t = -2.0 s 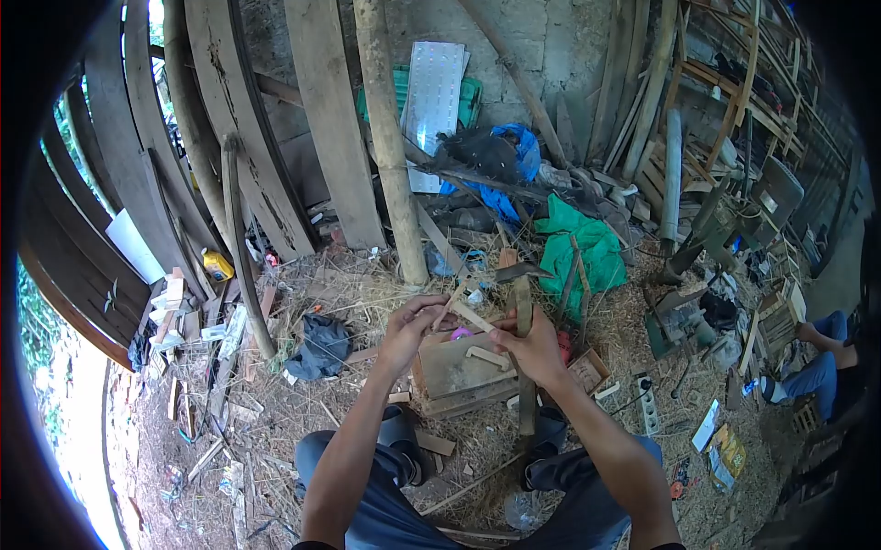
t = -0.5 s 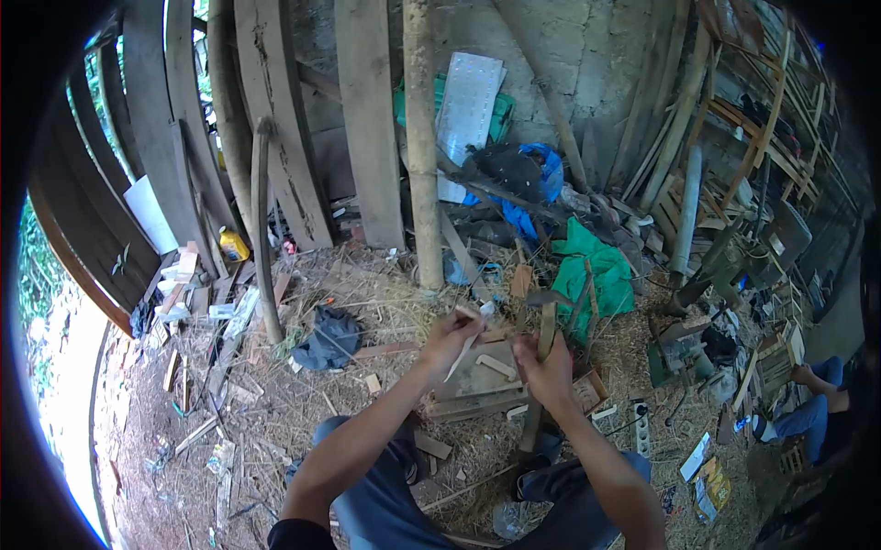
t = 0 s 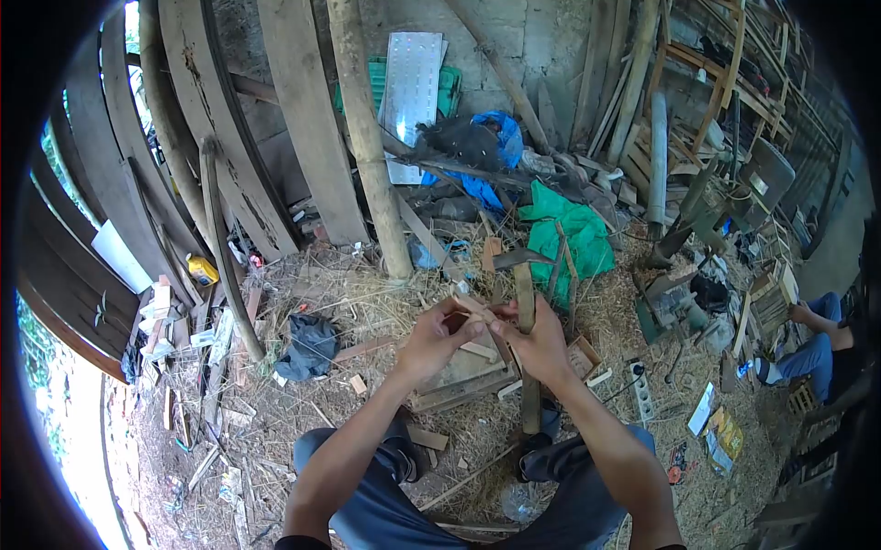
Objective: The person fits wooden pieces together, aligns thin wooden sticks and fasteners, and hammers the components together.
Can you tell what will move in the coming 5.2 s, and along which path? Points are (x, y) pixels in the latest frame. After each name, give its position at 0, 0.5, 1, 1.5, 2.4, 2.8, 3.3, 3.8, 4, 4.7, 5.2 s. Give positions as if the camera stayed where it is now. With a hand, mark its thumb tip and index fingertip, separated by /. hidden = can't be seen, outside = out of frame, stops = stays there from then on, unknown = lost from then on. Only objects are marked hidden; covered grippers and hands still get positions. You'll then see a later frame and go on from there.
hammer with wooden handle: (527, 323) (527, 334) (513, 340) (501, 350) (476, 367) (487, 365) (495, 345) (496, 361) stops
pale wooden strip: (463, 312) (462, 326) hidden hidden hidden (434, 358) (434, 348) (415, 353) (411, 340) (422, 330) (416, 331)
tan notched wooden piece: (485, 319) (483, 312) (476, 328) (468, 344) (439, 362) (445, 355) stops
left hand: (481, 327)/(479, 303) (476, 328)/(469, 307) (465, 336)/(469, 318) (453, 349)/(459, 334) (432, 361)/(437, 343) (434, 362)/(434, 344) (439, 351)/(436, 335) (425, 332)/(427, 318) (414, 318)/(409, 303) (423, 331)/(423, 314) (419, 332)/(417, 319)
right hand: (496, 324)/(515, 303) (494, 328)/(512, 316) (480, 337)/(498, 323) (481, 342)/(495, 331) (469, 366)/(477, 366) (480, 359)/(488, 358) (493, 353)/(500, 338) (476, 358)/(484, 338) (454, 371)/(462, 355) (446, 341)/(450, 339) (451, 341)/(452, 340)

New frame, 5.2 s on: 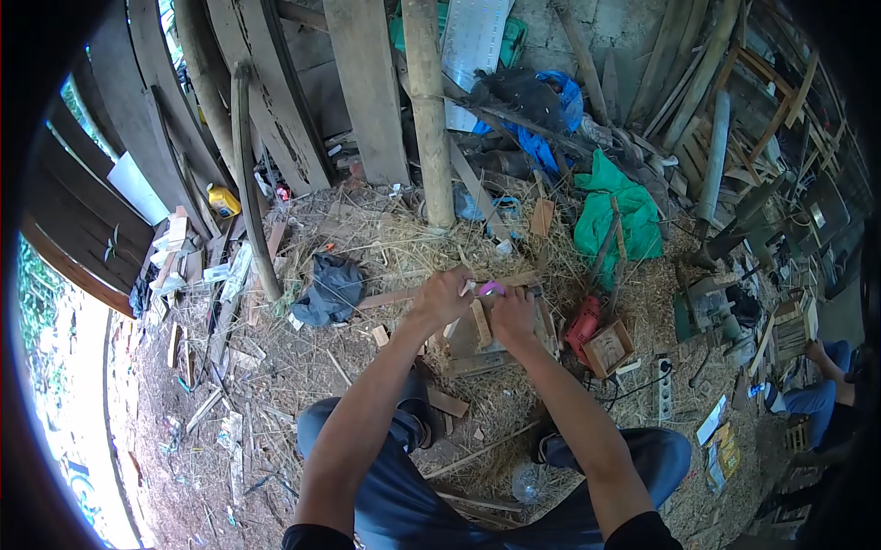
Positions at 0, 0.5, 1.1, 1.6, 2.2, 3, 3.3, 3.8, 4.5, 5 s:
pale wooden strip: (464, 290) (468, 289) (501, 306) (484, 321) stops
small open wooden box: (608, 349) (608, 349) (613, 351) (607, 349) (613, 349) (628, 351) stops
left hand: (470, 293)/(470, 277) (476, 295)/(475, 279) (513, 314)/(512, 298) (631, 339)/(629, 335) (619, 348)/(615, 346) (629, 299)/(618, 293) (551, 304)/(549, 311) (561, 281)/(563, 277) (569, 280)/(573, 283) (618, 278)/(619, 285)
right hand: (497, 306)/(498, 304) (497, 316)/(496, 311) (645, 336)/(643, 329) (627, 353)/(626, 348) (638, 364)/(638, 359) (642, 308)/(641, 297) (570, 307)/(564, 302) (576, 279)/(573, 277) (590, 283)/(587, 282) (637, 283)/(632, 285)

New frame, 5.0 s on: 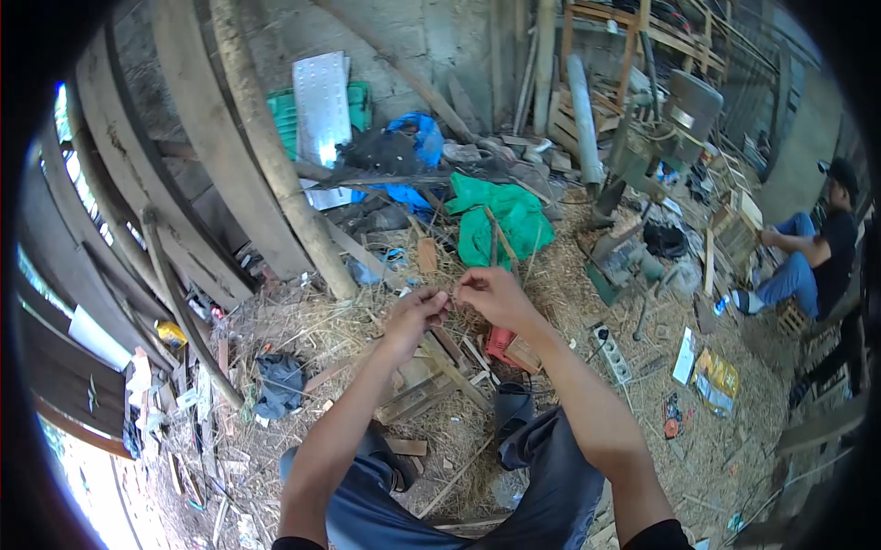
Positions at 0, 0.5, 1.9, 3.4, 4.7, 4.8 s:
pale wooden strip: (391, 366) (391, 366) (391, 366) (391, 366) (373, 338) (372, 342)
small open wooden box: (524, 353) (524, 353) (536, 342) stops
left hand: (443, 294)/(450, 299) (539, 328)/(535, 327) (546, 345)/(545, 342) (544, 317)/(542, 317) (372, 341)/(367, 310) (369, 345)/(363, 313)
right hand: (458, 291)/(459, 293) (550, 334)/(551, 332) (556, 341)/(558, 340) (551, 323)/(550, 326) (408, 310)/(410, 308) (403, 316)/(403, 314)

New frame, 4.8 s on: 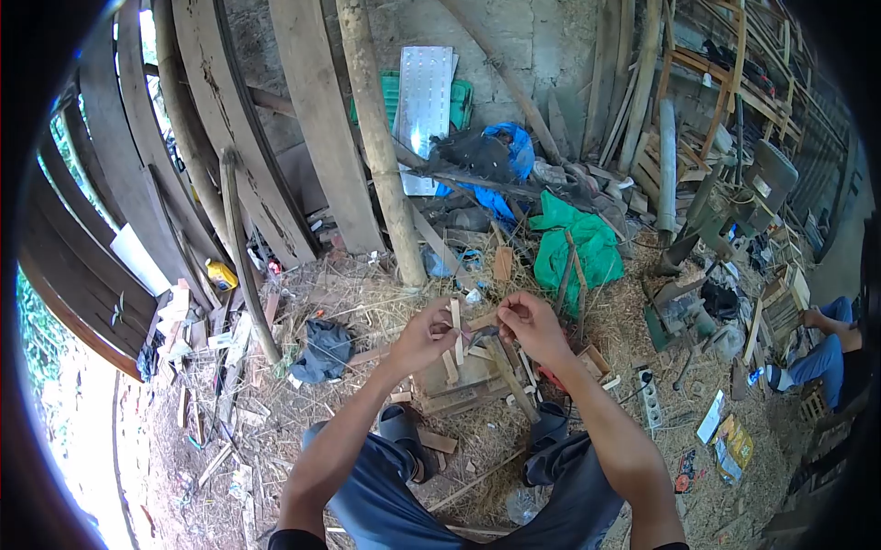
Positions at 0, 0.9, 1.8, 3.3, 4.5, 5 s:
hammer with wooden handle: (509, 377) (498, 353) (601, 372) hidden hidden hidden
pale wooden strip: (457, 331) (440, 382) (437, 371) stops
left hand: (458, 333)/(459, 301) (439, 352)/(443, 339) (565, 378)/(574, 366) (348, 350)/(353, 345) (348, 334)/(347, 325) (343, 334)/(348, 328)
right hand: (500, 313)/(499, 311) (485, 355)/(491, 343) (595, 382)/(605, 382) (409, 337)/(409, 331) (390, 324)/(393, 327) (372, 315)/(374, 317)

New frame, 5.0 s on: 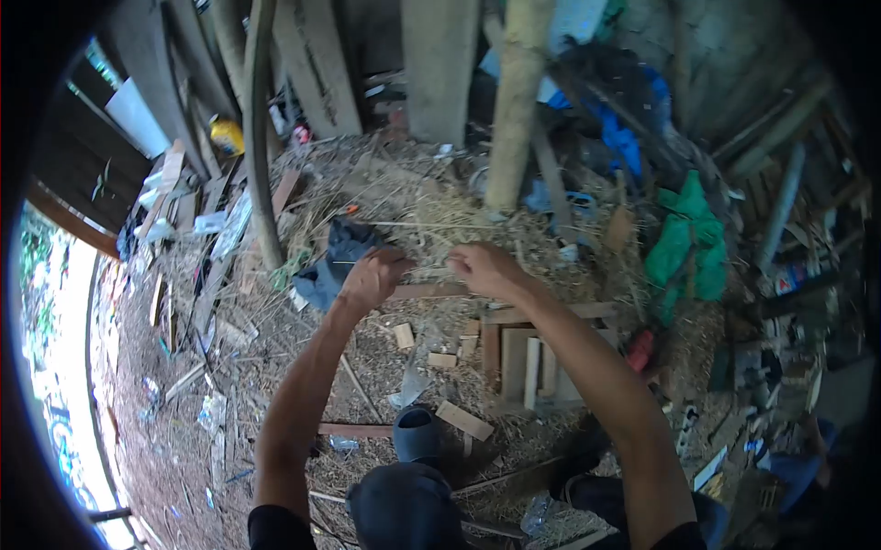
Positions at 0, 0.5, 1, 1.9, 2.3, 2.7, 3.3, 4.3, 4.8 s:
tan notched wooden piece: (549, 368) (549, 368) (549, 368) (549, 368) (549, 368) (600, 382) (736, 409) (756, 422) (760, 423)
short pale notched wooden piece: (596, 367) (596, 367) (612, 368) (661, 369) (640, 356) (624, 391) stops
long thin stick: (447, 254) (725, 333) (768, 328) (746, 333) (669, 336) (633, 313) (805, 413) (811, 445) (806, 448)
left hand: (395, 275)/(406, 265) (530, 270)/(538, 259) (598, 378)/(611, 363) (666, 356)/(656, 334) (621, 363)/(610, 347) (564, 339)/(550, 326) (729, 399)/(726, 363) (747, 423)/(748, 377) (749, 427)/(751, 392)
right hand: (457, 261)/(457, 263) (730, 340)/(721, 333) (739, 368)/(739, 359) (724, 381)/(721, 371) (643, 378)/(643, 378) (620, 361)/(626, 361) (776, 410)/(768, 403) (787, 421)/(783, 416) (783, 422)/(777, 410)

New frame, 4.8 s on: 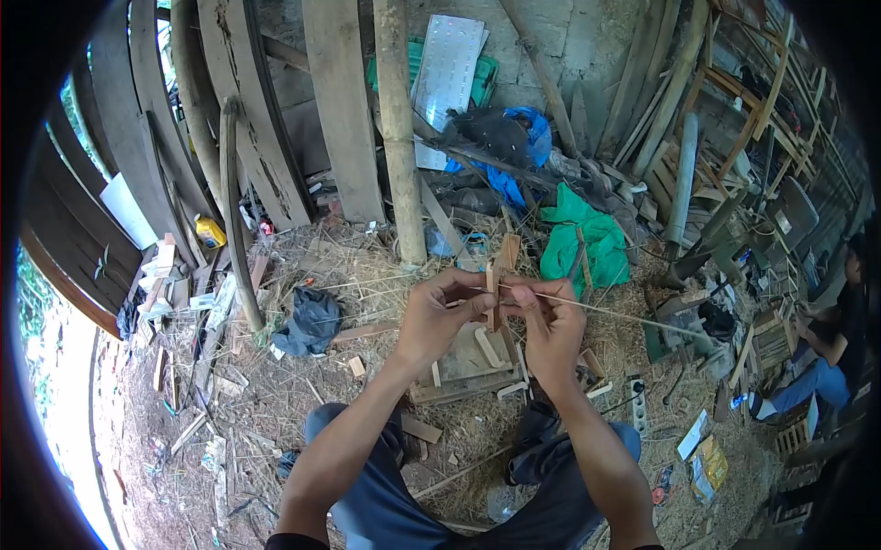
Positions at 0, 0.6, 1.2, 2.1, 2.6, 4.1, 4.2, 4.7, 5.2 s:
tan notched wooden piece: (491, 293) (490, 290) (495, 284) (495, 288) (493, 289) (464, 277) (473, 280) (482, 285) (479, 286)
long thin stick: (606, 312) (606, 291) (613, 311) (611, 310) (610, 311) (609, 326) (607, 336) (601, 340) (601, 342)
left hand: (492, 301)/(489, 282) (491, 298)/(485, 268) (486, 287)/(485, 263) (487, 294)/(486, 268) (493, 297)/(489, 268) (459, 276)/(458, 251) (466, 281)/(466, 256) (472, 285)/(476, 261) (476, 288)/(479, 261)
right hand: (522, 289)/(525, 288) (523, 285)/(523, 284) (537, 281)/(540, 286) (539, 279)/(541, 284) (537, 280)/(540, 281) (532, 293)/(529, 276) (530, 296)/(525, 276) (522, 301)/(511, 278) (527, 306)/(517, 277)

